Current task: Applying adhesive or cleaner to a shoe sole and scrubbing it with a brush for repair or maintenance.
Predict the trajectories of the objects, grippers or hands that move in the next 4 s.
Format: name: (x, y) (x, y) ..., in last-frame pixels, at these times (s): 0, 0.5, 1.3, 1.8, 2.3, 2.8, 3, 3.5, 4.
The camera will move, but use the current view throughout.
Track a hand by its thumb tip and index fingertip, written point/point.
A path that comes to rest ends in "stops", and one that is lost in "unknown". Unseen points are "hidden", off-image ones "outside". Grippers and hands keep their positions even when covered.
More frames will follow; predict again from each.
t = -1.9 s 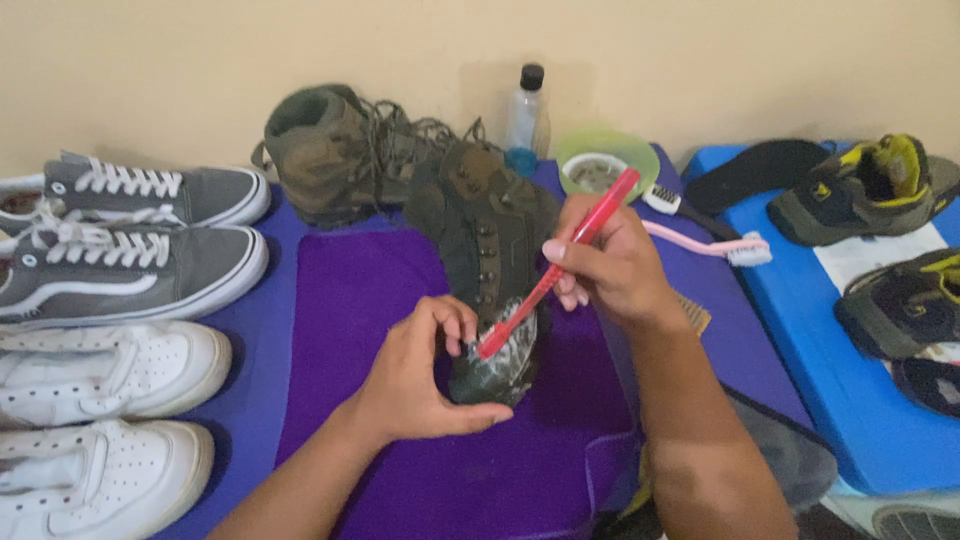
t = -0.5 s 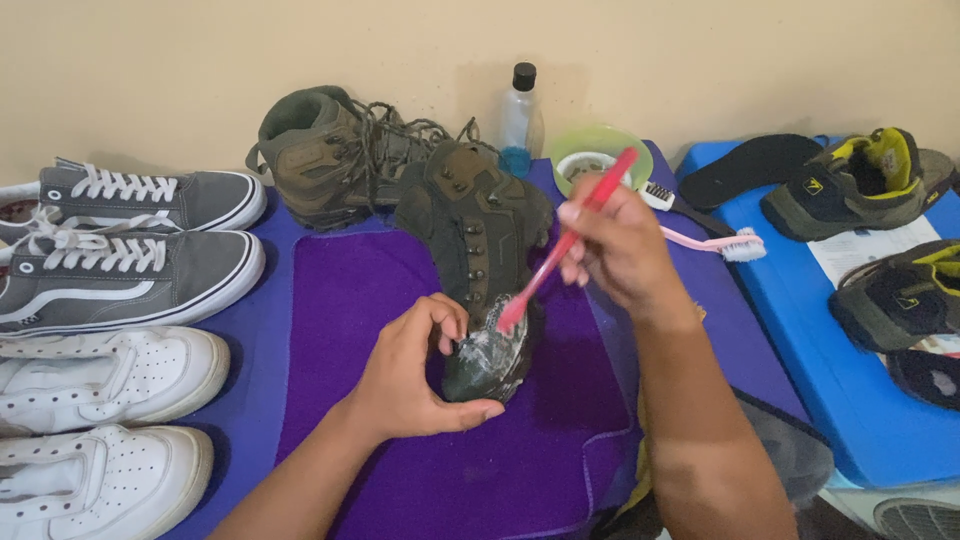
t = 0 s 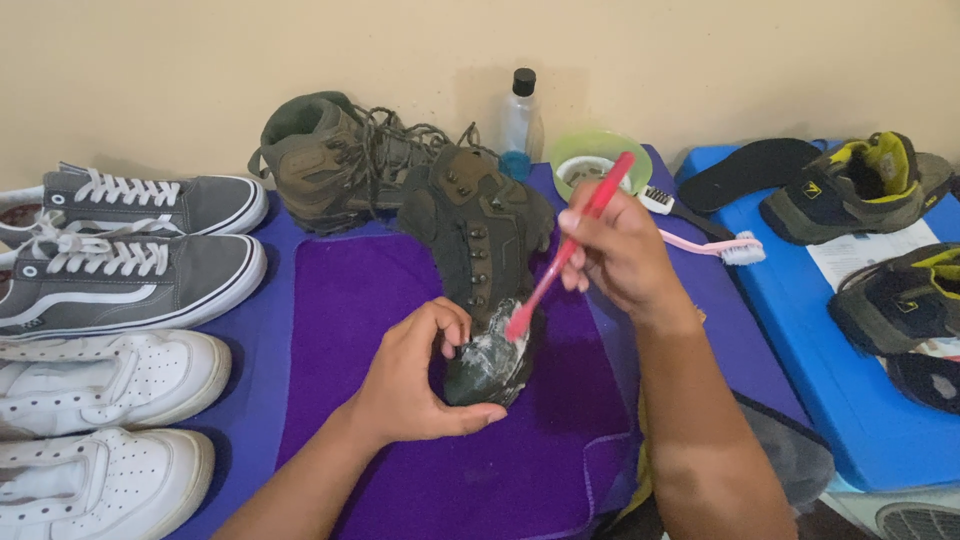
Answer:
red toothbrush: (569, 247) (563, 257) (563, 253) (559, 256) (540, 278) (543, 275) (547, 270) (537, 282) (541, 277)
right hand: (560, 217)/(570, 229) (549, 232)/(561, 243) (552, 224)/(563, 236) (552, 225)/(568, 237) (525, 256)/(548, 260) (531, 255)/(551, 258) (536, 253)/(547, 247) (519, 258)/(539, 257) (530, 253)/(552, 251)

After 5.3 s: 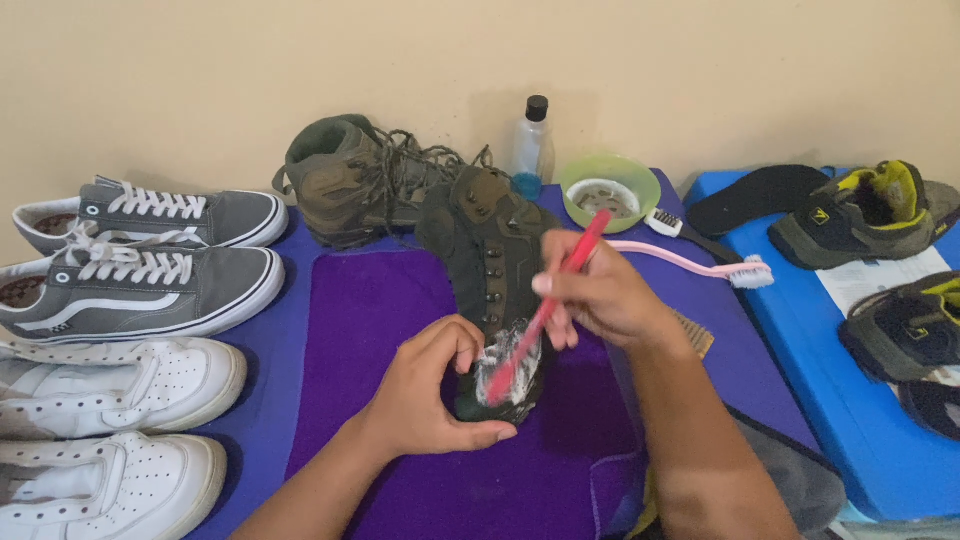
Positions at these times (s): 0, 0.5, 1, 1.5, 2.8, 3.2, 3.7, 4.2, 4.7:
red toothbrush: (549, 306) (571, 277) (575, 275) (579, 273) (555, 314) (557, 306) (548, 286) (552, 297) (561, 296)
right hand: (534, 286)/(557, 283) (560, 254)/(579, 253) (571, 247)/(586, 249) (572, 247)/(588, 252) (539, 294)/(558, 289) (545, 286)/(566, 285) (534, 265)/(549, 270) (539, 280)/(560, 274) (545, 275)/(569, 271)

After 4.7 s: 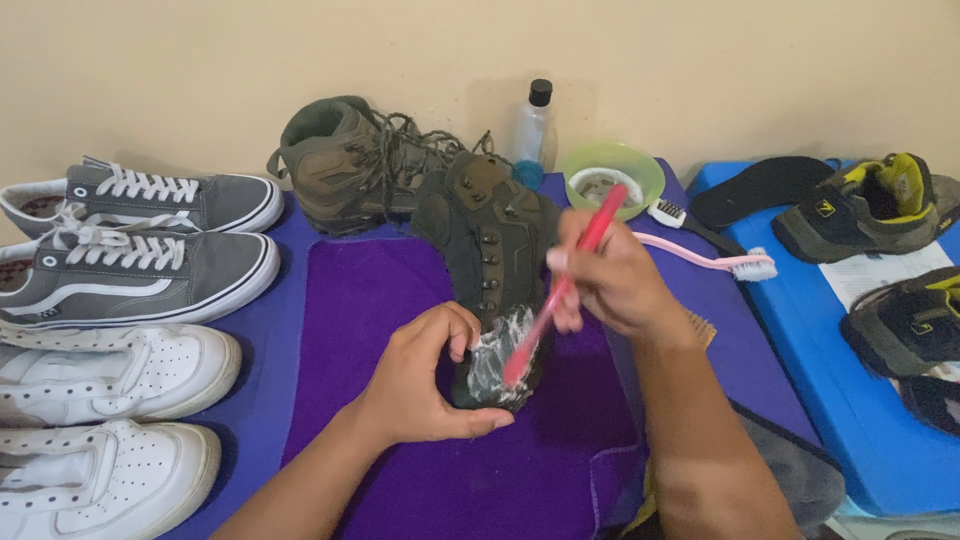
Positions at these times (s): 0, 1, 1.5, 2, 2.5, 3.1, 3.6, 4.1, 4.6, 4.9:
red toothbrush: (564, 285) (554, 288) (637, 249) (586, 310) (561, 315) stops
gray and yellow cloth: (792, 462) (792, 462) (792, 462) (792, 462) (792, 462) (705, 503) (719, 489) (483, 496) (483, 486) (477, 506)
left hand: (512, 419)/(453, 358) (512, 417)/(454, 363) (505, 403)/(447, 356) (507, 404)/(449, 359) (502, 404)/(446, 360) (508, 418)/(451, 364) (515, 419)/(455, 364) (516, 420)/(460, 365) (511, 420)/(461, 332) (494, 412)/(466, 328)
right hand: (548, 263)/(572, 259) (539, 263)/(550, 270) (614, 214)/(618, 229) (568, 287)/(610, 311) (633, 305)/(633, 281) (731, 464)/(712, 459) (746, 463)/(750, 452) (547, 368)/(552, 310) (557, 368)/(547, 324) (478, 406)/(448, 392)

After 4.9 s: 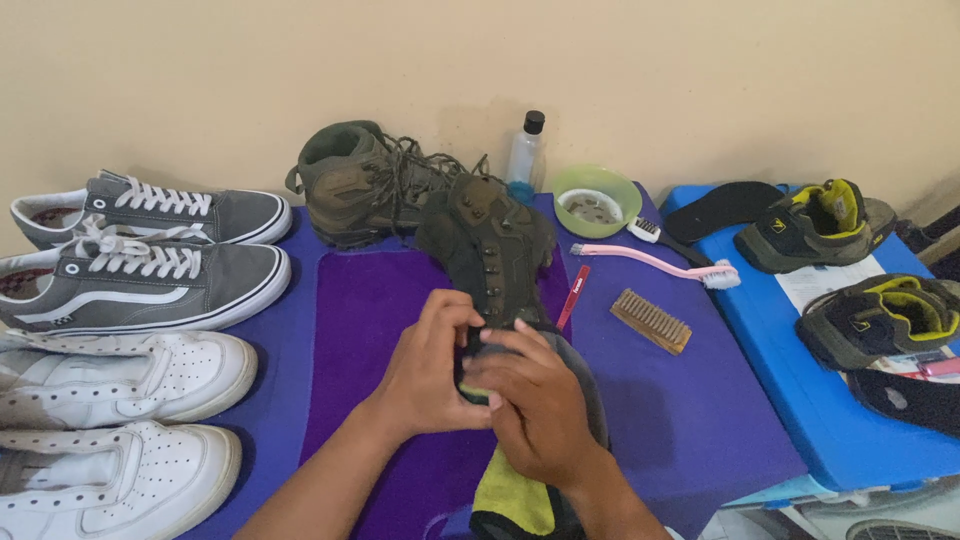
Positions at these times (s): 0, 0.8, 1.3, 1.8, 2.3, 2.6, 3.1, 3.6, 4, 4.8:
olive hiking boot without laces: (490, 278) (488, 271) (488, 274) (466, 274) (469, 279) (465, 281) (467, 278) (467, 280) (465, 274) (480, 280)
gray and yellow cloth: (525, 442) (557, 405) (529, 408) (545, 401) (536, 412) (534, 419) (544, 405) (558, 412) (561, 400) (564, 404)
left hand: (506, 398)/(480, 323) (498, 384)/(464, 333) (503, 408)/(464, 324) (499, 409)/(474, 319) (501, 408)/(471, 316) (499, 408)/(468, 316) (501, 406)/(468, 317) (487, 414)/(475, 315) (458, 382)/(475, 316) (467, 338)/(493, 308)
right hand: (496, 389)/(467, 379) (528, 332)/(522, 293) (558, 331)/(539, 303) (509, 399)/(476, 402) (537, 301)/(530, 275) (514, 335)/(499, 319) (517, 320)/(505, 306) (512, 405)/(490, 390) (464, 411)/(449, 374) (479, 439)/(469, 401)

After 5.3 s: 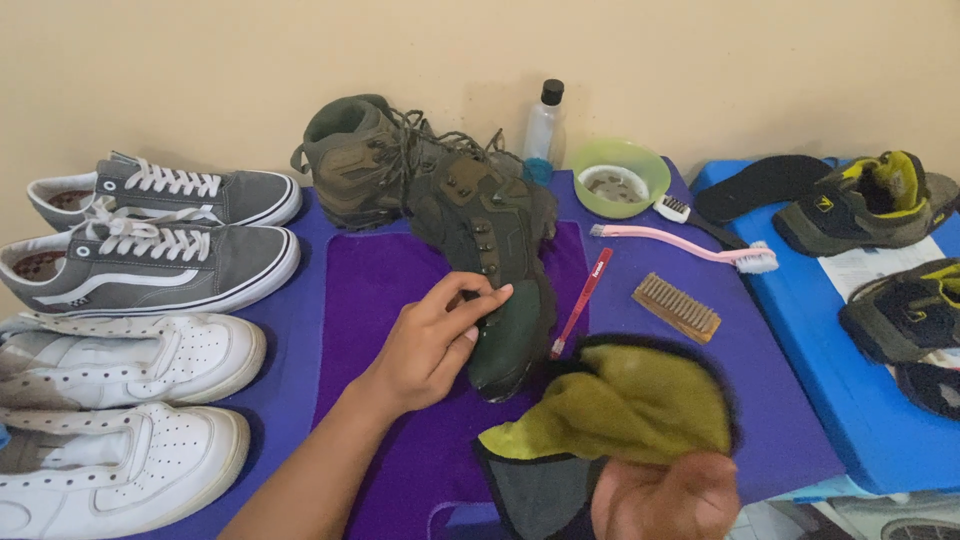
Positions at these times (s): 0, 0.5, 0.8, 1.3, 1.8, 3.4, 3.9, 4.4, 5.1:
gray and yellow cloth: (615, 423) (543, 426) (540, 424) (569, 417) (569, 418) (572, 418) (872, 472) (759, 437) (759, 437)
left hand: (472, 325)/(509, 291) (477, 326)/(512, 294) (487, 335)/(518, 294) (492, 327)/(522, 293) (480, 315)/(504, 291) (495, 328)/(510, 280) (536, 405)/(520, 286) (529, 422)/(526, 298) (521, 412)/(536, 296)
right hand: (674, 454)/(653, 398) (553, 393)/(541, 371) (558, 385)/(551, 370) (502, 413)/(485, 394) (548, 474)/(510, 453) (479, 463)/(481, 422) (951, 427)/(932, 413) (570, 505)/(567, 461) (581, 265)/(578, 240)

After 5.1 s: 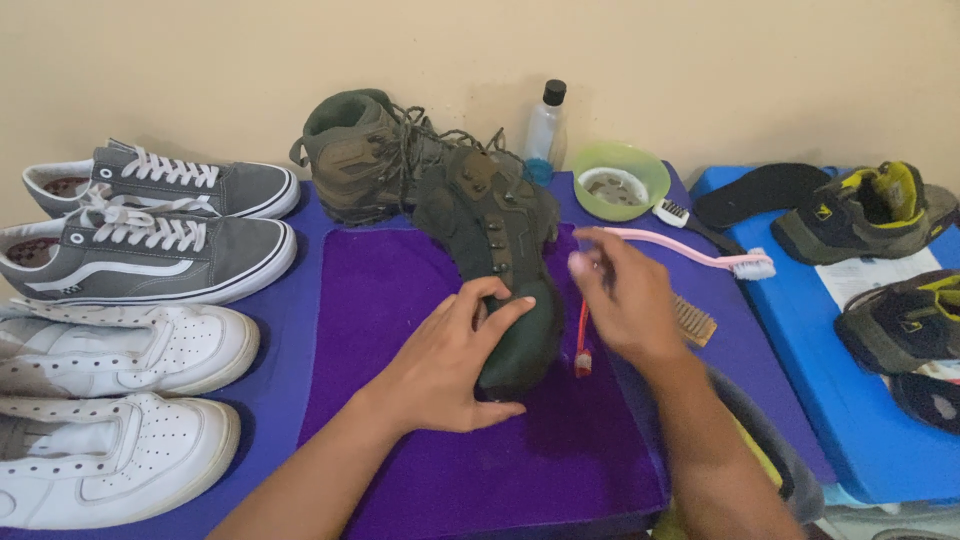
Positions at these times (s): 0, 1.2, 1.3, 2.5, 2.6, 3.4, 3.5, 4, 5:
olive hiking boot without laces: (499, 264) (519, 261) (525, 260) (556, 255) (557, 257) (547, 257) (554, 256) (543, 251) (535, 249)
gray and yellow cloth: (750, 450) (750, 450) (750, 450) (750, 450) (750, 450) (750, 450) (750, 450) (711, 442) (658, 369)
left hand: (517, 413)/(535, 296) (507, 390)/(559, 321) (512, 387)/(567, 321) (522, 273)/(545, 217) (526, 278)/(560, 236) (576, 378)/(574, 292) (575, 381)/(571, 293) (572, 366)/(560, 279) (532, 331)/(547, 274)
right hand: (580, 266)/(578, 241) (557, 266)/(557, 273) (559, 267)/(557, 271) (582, 263)/(551, 265) (588, 262)/(555, 263) (587, 263)/(565, 268) (593, 267)/(577, 264) (705, 381)/(707, 355) (611, 388)/(582, 364)

